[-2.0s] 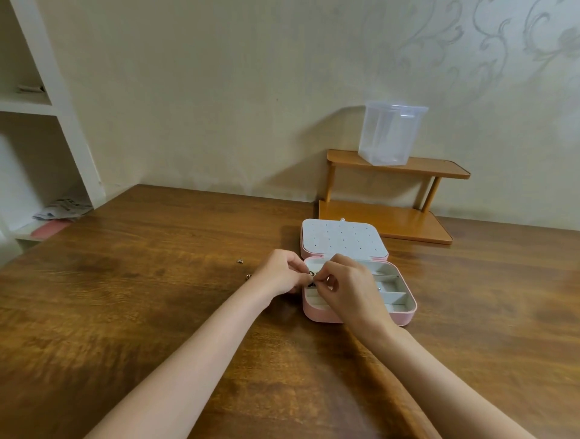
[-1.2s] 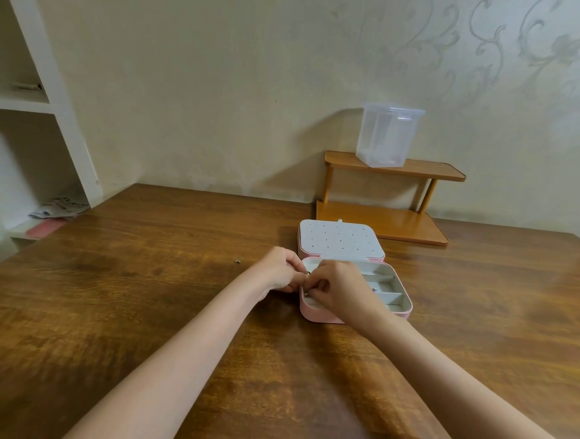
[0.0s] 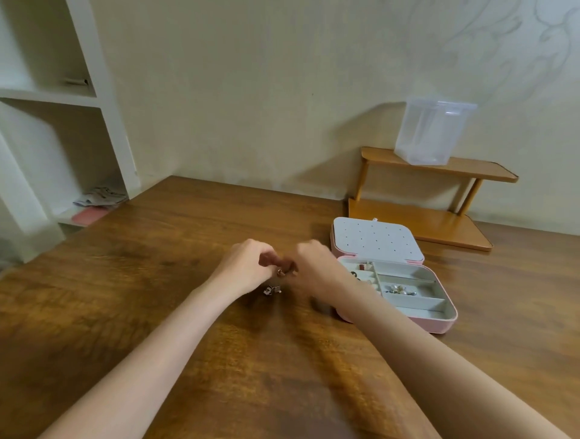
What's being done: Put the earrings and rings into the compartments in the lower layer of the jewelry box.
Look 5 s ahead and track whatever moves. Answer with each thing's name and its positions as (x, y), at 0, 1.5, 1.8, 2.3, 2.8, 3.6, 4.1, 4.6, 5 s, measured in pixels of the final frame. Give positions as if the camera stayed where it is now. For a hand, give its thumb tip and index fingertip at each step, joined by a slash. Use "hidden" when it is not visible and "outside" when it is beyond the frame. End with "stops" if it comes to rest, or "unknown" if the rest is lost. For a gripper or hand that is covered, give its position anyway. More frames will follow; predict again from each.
small heart earring: hidden hidden hidden hidden hidden (301, 259) (353, 286) (346, 295) (345, 296)
left hand: (277, 262)/(285, 259) (350, 285)/(354, 282) (351, 284)/(352, 279) (353, 284)/(352, 278) (317, 254)/(320, 255) (300, 260)/(305, 258) (346, 276)/(347, 274) (350, 280)/(349, 275) (350, 280)/(348, 274)
right hand: (282, 265)/(279, 263) (356, 281)/(354, 281) (360, 282)/(358, 285) (368, 269)/(370, 280) (354, 256)/(348, 256) (301, 252)/(301, 253) (350, 283)/(351, 281) (342, 293)/(345, 293) (341, 294)/(338, 291)

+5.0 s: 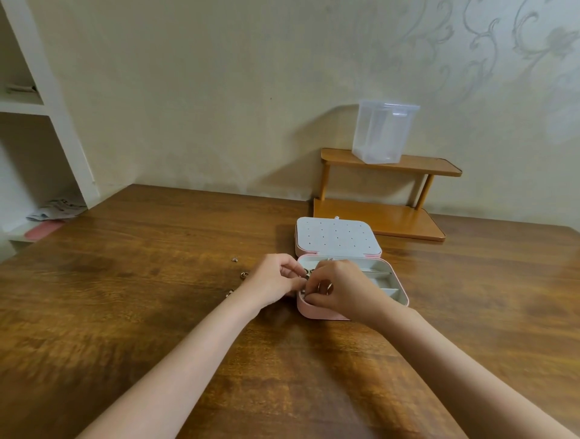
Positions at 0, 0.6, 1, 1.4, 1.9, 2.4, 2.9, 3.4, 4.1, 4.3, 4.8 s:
tiny stud earring: hidden hidden hidden (282, 265) (309, 269) (320, 248) (312, 240) (300, 256) (300, 261) (303, 266) hidden
left hand: (309, 277)/(308, 272) (233, 281)/(237, 277) (231, 291)/(234, 286) (259, 279)/(261, 277) (298, 272)/(304, 263) (317, 247)/(322, 248) (309, 241)/(314, 240) (298, 255)/(299, 252) (298, 256)/(301, 253) (294, 254)/(298, 250) (227, 255)/(237, 248)
right hand: (300, 292)/(298, 289) (260, 269)/(254, 269) (248, 283)/(246, 285) (283, 267)/(280, 267) (310, 272)/(306, 274) (323, 248)/(319, 250) (311, 242)/(307, 236) (300, 257)/(298, 253) (300, 260)/(297, 259) (305, 247)/(301, 248) (270, 248)/(266, 251)

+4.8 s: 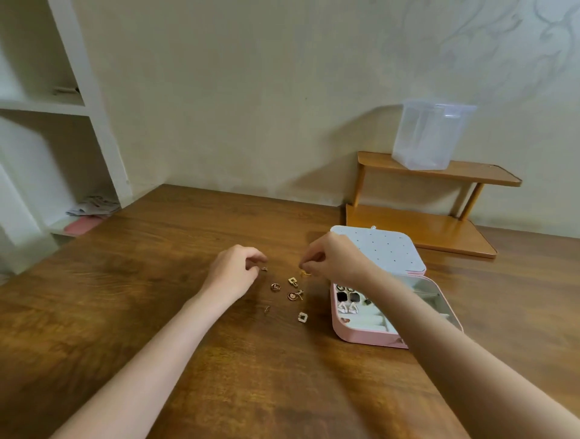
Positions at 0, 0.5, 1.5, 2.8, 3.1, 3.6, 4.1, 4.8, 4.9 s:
tiny stud earring: (264, 270) (268, 269) (333, 265) hidden hidden hidden hidden hidden hidden
gold square drop earring: (294, 282) (294, 282) (294, 282) (294, 282) (294, 282) (310, 275) (330, 266) (371, 320) (369, 322)
round rose-gold earring: (275, 288) (275, 288) (275, 288) (275, 288) hidden hidden hidden (350, 284) (350, 284)
left hand: (257, 263)/(268, 256) (274, 260)/(273, 260) (336, 261)/(337, 264) (311, 248)/(315, 250) (281, 273)/(287, 269) (279, 275)/(284, 273) (321, 264)/(326, 261) (349, 282)/(352, 281) (348, 282)/(351, 281)
right hand: (304, 260)/(298, 263) (292, 259)/(285, 259) (344, 268)/(343, 267) (343, 254)/(341, 259) (308, 261)/(299, 262) (287, 269)/(282, 269) (333, 261)/(330, 262) (367, 309)/(358, 310) (366, 311)/(357, 313)

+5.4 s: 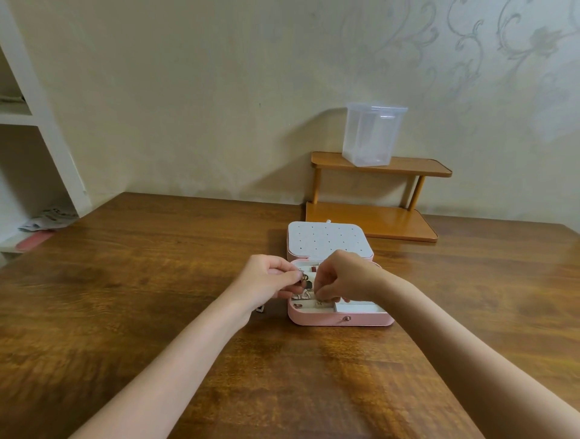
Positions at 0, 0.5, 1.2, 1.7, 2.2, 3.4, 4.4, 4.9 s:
round rose-gold earring: (303, 276) (303, 272) (315, 269) (351, 285) stops
gold square drop earring: (260, 309) (260, 309) (260, 309) (260, 309) (264, 303) (303, 258) (325, 286) (329, 299)
left hand: (301, 273)/(304, 274) (304, 265)/(309, 268) (311, 265)/(314, 263) (266, 268)/(277, 269) (270, 295)/(270, 291) (303, 259)/(304, 252) (328, 280)/(336, 261) (315, 295)/(318, 287)
right hand: (313, 293)/(311, 292) (307, 270)/(304, 269) (321, 265)/(317, 271) (345, 257)/(344, 259) (285, 268)/(284, 272) (305, 258)/(302, 261) (325, 285)/(320, 280) (326, 292)/(325, 291)

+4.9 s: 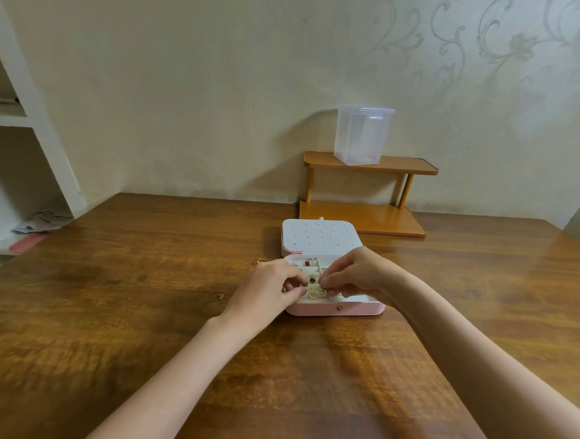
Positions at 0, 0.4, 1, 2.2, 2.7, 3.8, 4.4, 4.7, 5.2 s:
black diamond-shaped earring: hidden hidden hidden hidden hidden (253, 283) (269, 252) (280, 249) (290, 243)
left hand: (308, 286)/(312, 279) (317, 288)/(320, 279) (314, 290)/(317, 279) (313, 289)/(317, 281) (313, 287)/(317, 279) (227, 296)/(233, 287) (270, 254)/(274, 252) (276, 249)/(282, 244) (285, 238)/(291, 229)
right hand: (318, 284)/(318, 283) (317, 286)/(317, 286) (317, 286)/(318, 287) (329, 276)/(325, 280) (320, 287)/(313, 281) (255, 273)/(252, 274) (268, 252)/(270, 254) (289, 248)/(278, 245) (295, 241)/(292, 241)

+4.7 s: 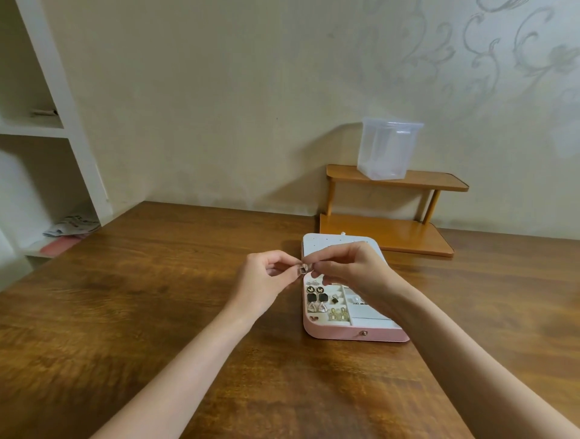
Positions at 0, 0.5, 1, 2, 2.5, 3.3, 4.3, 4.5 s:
black diamond-shaped earring: (304, 269) (314, 262) (344, 297) (338, 299) stops
round rose-gold earring: (267, 303) (267, 303) (267, 303) (267, 303) (267, 303) (280, 288) (367, 284) (364, 299)
left hand: (299, 268)/(306, 262) (309, 256)/(315, 246) (338, 283)/(338, 277) (339, 288)/(336, 283) (278, 271)/(283, 272) (278, 287)/(281, 284) (305, 272)/(312, 270) (270, 270)/(281, 272)
right hand: (313, 268)/(302, 264) (319, 260)/(316, 260) (344, 291)/(340, 290) (338, 298)/(337, 292) (296, 273)/(288, 274) (283, 279)/(281, 284) (368, 277)/(363, 278) (357, 258)/(350, 259)

